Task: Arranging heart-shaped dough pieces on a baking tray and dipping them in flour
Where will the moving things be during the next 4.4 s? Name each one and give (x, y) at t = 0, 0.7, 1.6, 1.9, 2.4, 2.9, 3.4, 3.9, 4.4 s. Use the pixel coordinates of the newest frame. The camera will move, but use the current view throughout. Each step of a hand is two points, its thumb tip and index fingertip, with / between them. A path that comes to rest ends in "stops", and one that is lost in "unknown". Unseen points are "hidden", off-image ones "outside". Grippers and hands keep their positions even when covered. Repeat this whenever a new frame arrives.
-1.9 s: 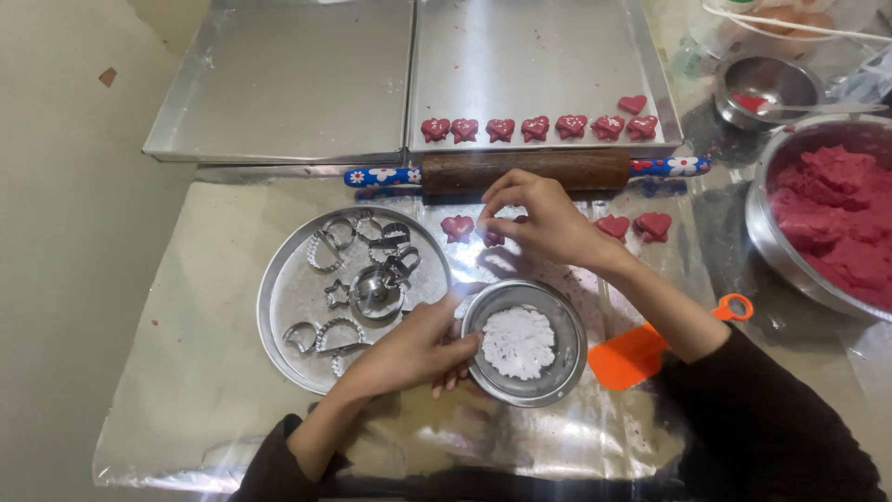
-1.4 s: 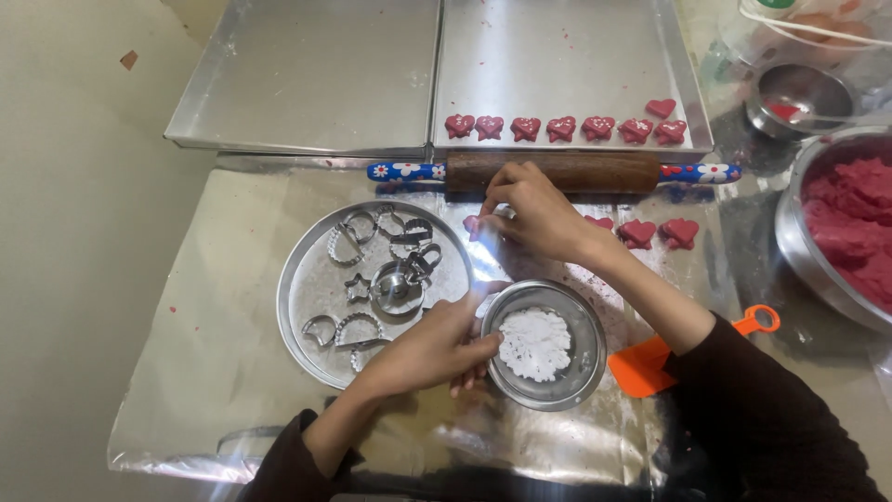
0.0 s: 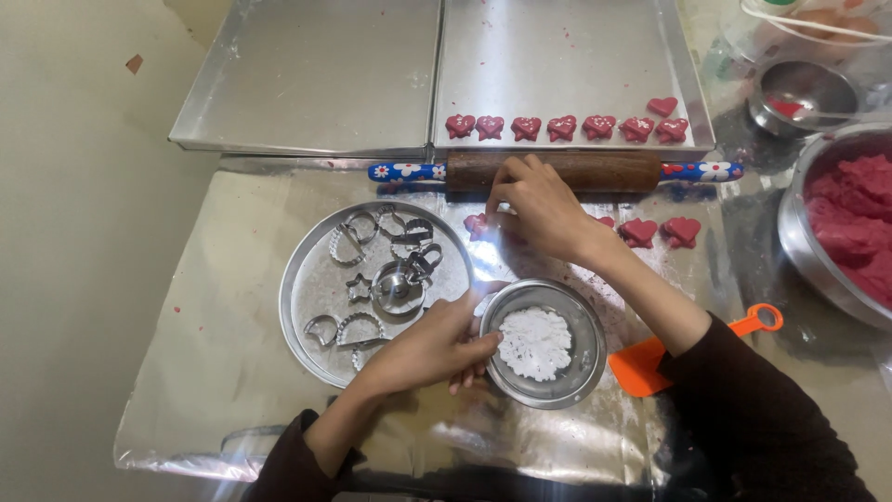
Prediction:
right hand: (499, 222)/(500, 219) (502, 242)/(502, 240) (505, 246)/(502, 240) (528, 230)/(512, 248) (551, 330)/(554, 325) (547, 342)/(546, 338) (524, 288)/(527, 279) (478, 219)/(482, 216) (496, 220)/(499, 217)

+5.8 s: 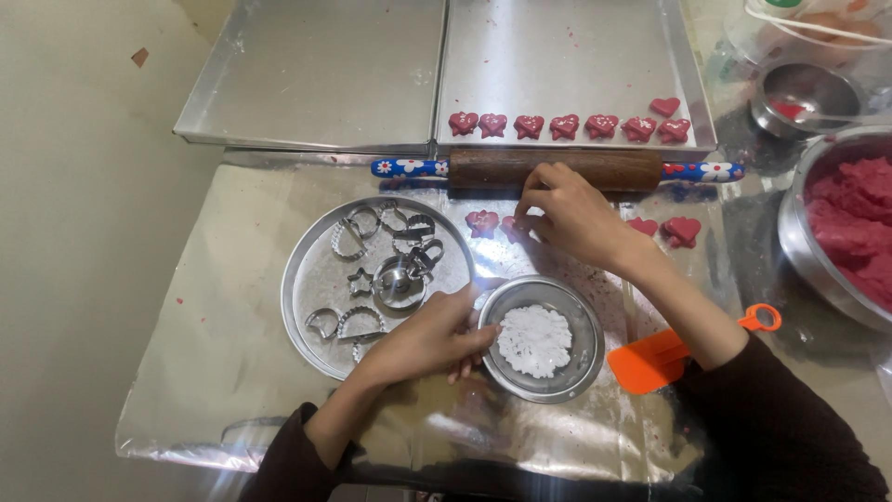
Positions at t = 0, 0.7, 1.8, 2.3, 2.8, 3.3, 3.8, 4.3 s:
left hand: (497, 339)/(508, 296) (497, 337)/(507, 297) (495, 334)/(503, 300) (501, 333)/(495, 318) stops
right hand: (531, 224)/(530, 221) (538, 316)/(545, 303) (574, 215)/(576, 212) (566, 217)/(571, 212) (569, 222)/(572, 217) (565, 216)/(574, 212) (558, 214)/(568, 214) (575, 213)/(574, 215)

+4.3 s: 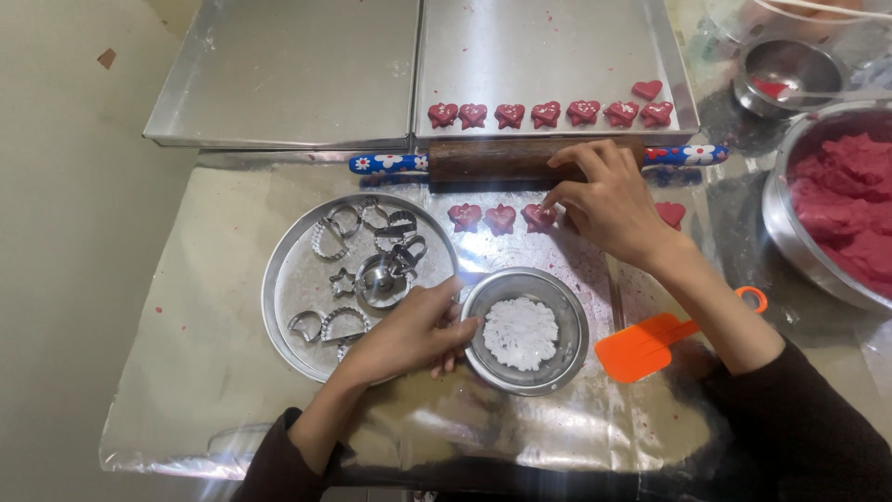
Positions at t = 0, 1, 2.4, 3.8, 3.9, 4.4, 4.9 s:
left hand: (484, 329)/(472, 318) (483, 328)/(488, 301) (481, 328)/(485, 308) (487, 326)/(497, 296) (488, 324)/(503, 277) stops
right hand: (558, 202)/(557, 205) (537, 327)/(540, 318) (598, 209)/(604, 206) (585, 264)/(587, 260) (620, 227)/(621, 219) (633, 209)/(637, 206) (652, 204)/(653, 198)

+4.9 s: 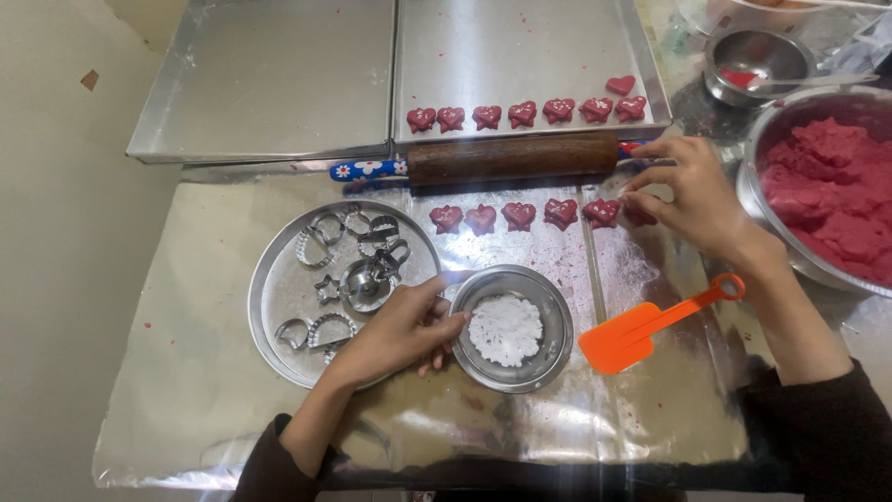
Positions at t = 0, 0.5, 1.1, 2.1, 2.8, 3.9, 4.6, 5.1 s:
orange spatula: (656, 322) (656, 322) (656, 322) (656, 322) (656, 322) (667, 331) (720, 352) (706, 326)
round metal tray of cookie cutters: (344, 296) (344, 296) (344, 296) (344, 296) (344, 296) (345, 299) (278, 301) (274, 297)
left hand: (468, 321)/(484, 279) (467, 321)/(483, 282) (467, 321)/(483, 285) (466, 321)/(482, 283) (465, 322)/(481, 274) (414, 375)/(406, 368) (343, 380)/(333, 347) (503, 415)/(542, 412)
right hand: (628, 198)/(629, 191) (660, 207)/(656, 190) (667, 210)/(663, 195) (673, 206)/(658, 189) (610, 208)/(626, 198) (722, 323)/(709, 296) (782, 359)/(778, 335) (751, 344)/(753, 306)

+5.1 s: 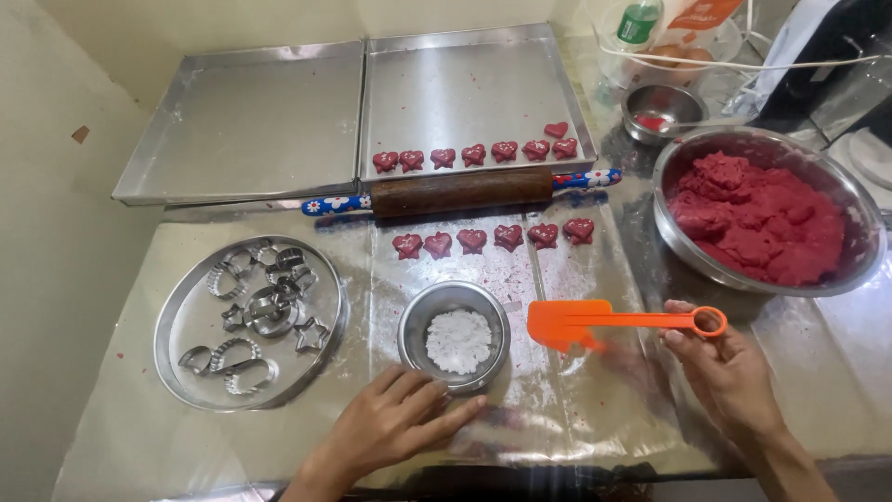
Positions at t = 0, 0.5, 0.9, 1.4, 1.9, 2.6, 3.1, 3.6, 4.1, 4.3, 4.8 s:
orange spatula: (620, 319) (642, 302) (669, 288) (642, 260) (637, 240) (447, 128) (431, 137) (436, 141) (466, 131) (485, 127) (527, 139)
small steel bowl of white powder: (454, 337) (434, 333) (367, 326) stops
red heart-shaped dough piece: (578, 230) (578, 230) (578, 230) (575, 223) (563, 202) (399, 123) (386, 136) (388, 139) (377, 140) stops
left hand: (451, 408)/(481, 398) (437, 401)/(460, 372) (373, 388)/(391, 349) (393, 348)/(423, 324) (398, 328)/(416, 304) (335, 140)/(355, 128) (380, 137)/(389, 132) (384, 139)/(391, 138) (360, 143)/(378, 104) (359, 147)/(381, 110) (359, 144)/(382, 114)
right hand: (672, 340)/(672, 308) (699, 311)/(692, 317) (718, 307)/(718, 314) (679, 272)/(679, 278) (687, 260)/(685, 267) (477, 130)/(487, 131) (450, 138)/(460, 139) (463, 146)/(469, 146) (503, 139)/(511, 138) (522, 133)/(529, 130) (571, 156)/(575, 146)

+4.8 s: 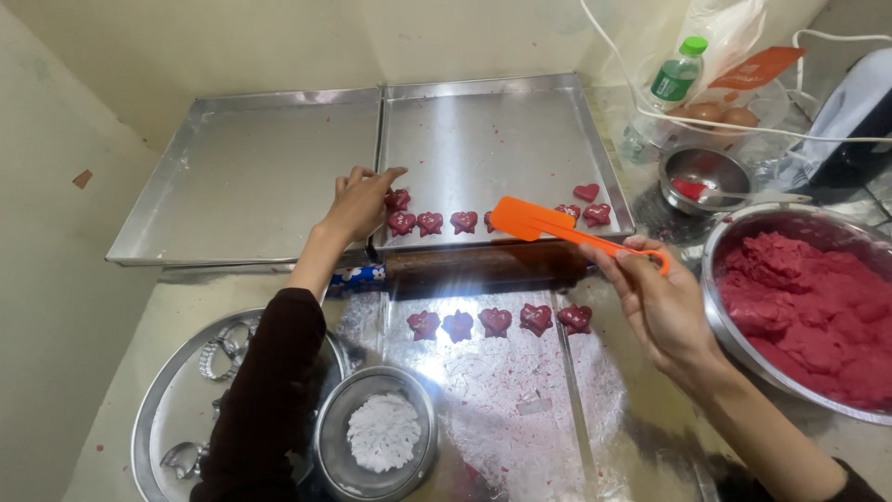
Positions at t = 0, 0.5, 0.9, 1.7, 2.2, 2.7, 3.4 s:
orange spatula: (571, 233) (671, 370) (666, 372) (577, 240) (486, 209) (479, 210) (522, 206)
red heart-shaped dough piece: (574, 318) (574, 318) (574, 317) (500, 205) (438, 195) (429, 196) (428, 197)
left hand: (376, 206)/(402, 175) (411, 212)/(445, 174) (436, 243)/(478, 218) (362, 215)/(413, 160) (375, 213)/(412, 196) (415, 229)/(434, 206) (413, 206)/(433, 162)
right hand: (623, 256)/(626, 241) (757, 400)/(744, 402) (726, 396)/(725, 398) (632, 266)/(629, 257) (521, 222)/(520, 217) (507, 219)/(503, 213) (567, 222)/(561, 212)

